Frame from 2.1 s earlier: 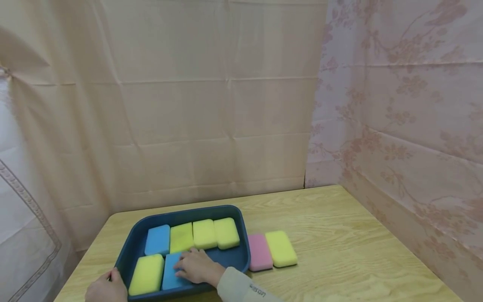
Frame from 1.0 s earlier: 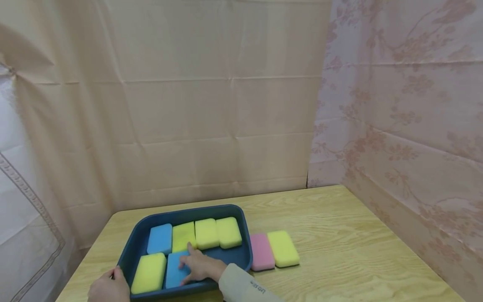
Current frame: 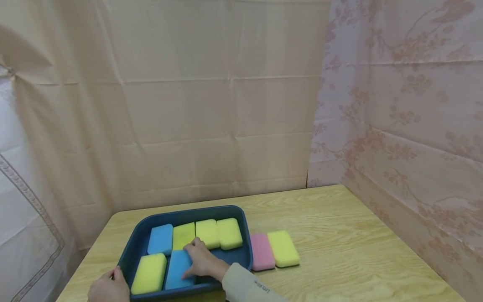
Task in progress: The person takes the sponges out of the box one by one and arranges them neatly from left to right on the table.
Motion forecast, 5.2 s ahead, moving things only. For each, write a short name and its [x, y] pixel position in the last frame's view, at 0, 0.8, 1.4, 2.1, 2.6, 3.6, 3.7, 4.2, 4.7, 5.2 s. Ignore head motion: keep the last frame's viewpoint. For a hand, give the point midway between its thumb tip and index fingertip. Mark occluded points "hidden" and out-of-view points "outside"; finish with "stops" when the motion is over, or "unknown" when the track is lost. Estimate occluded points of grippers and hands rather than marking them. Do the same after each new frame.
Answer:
blue sponge: [180, 269] [180, 269] [180, 268] [194, 256] [200, 256] [217, 253] [218, 252] [229, 249] [238, 244] [248, 240]
right hand: [182, 262] [181, 259] [186, 257] [198, 236] [204, 233] [218, 231] [220, 231] [231, 227] [242, 223] [253, 219]

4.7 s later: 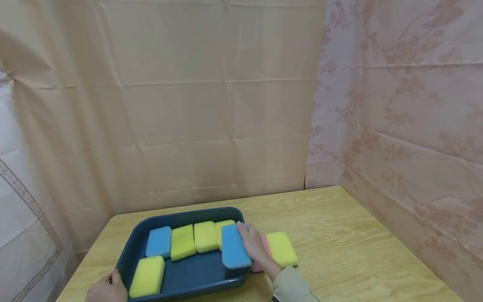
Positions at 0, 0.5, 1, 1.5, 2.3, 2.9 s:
blue sponge: [236, 246] [246, 242] [255, 241] [266, 240] [286, 236] hidden
right hand: [240, 225] [251, 221] [260, 221] [270, 225] [291, 222] unknown

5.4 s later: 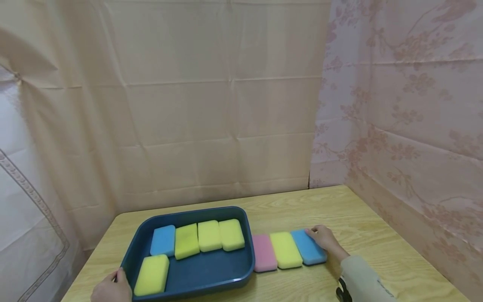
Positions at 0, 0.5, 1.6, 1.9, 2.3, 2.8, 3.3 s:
right hand: [311, 232] [311, 231] [304, 223] [300, 223] [294, 224] [289, 224] unknown

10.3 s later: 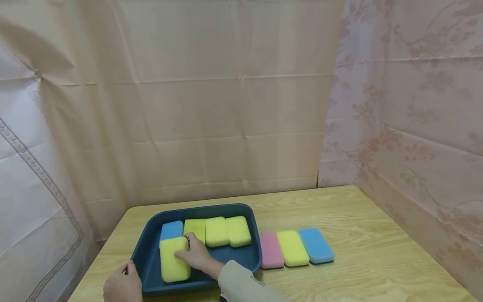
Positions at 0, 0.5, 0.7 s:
yellow sponge: [175, 259] [188, 254] hidden
right hand: [180, 244] [190, 233] unknown

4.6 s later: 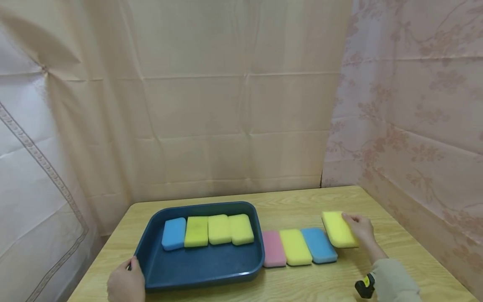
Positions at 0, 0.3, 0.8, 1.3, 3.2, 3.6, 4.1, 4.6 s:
yellow sponge: [340, 229] [343, 233] [342, 237] [340, 239] stops

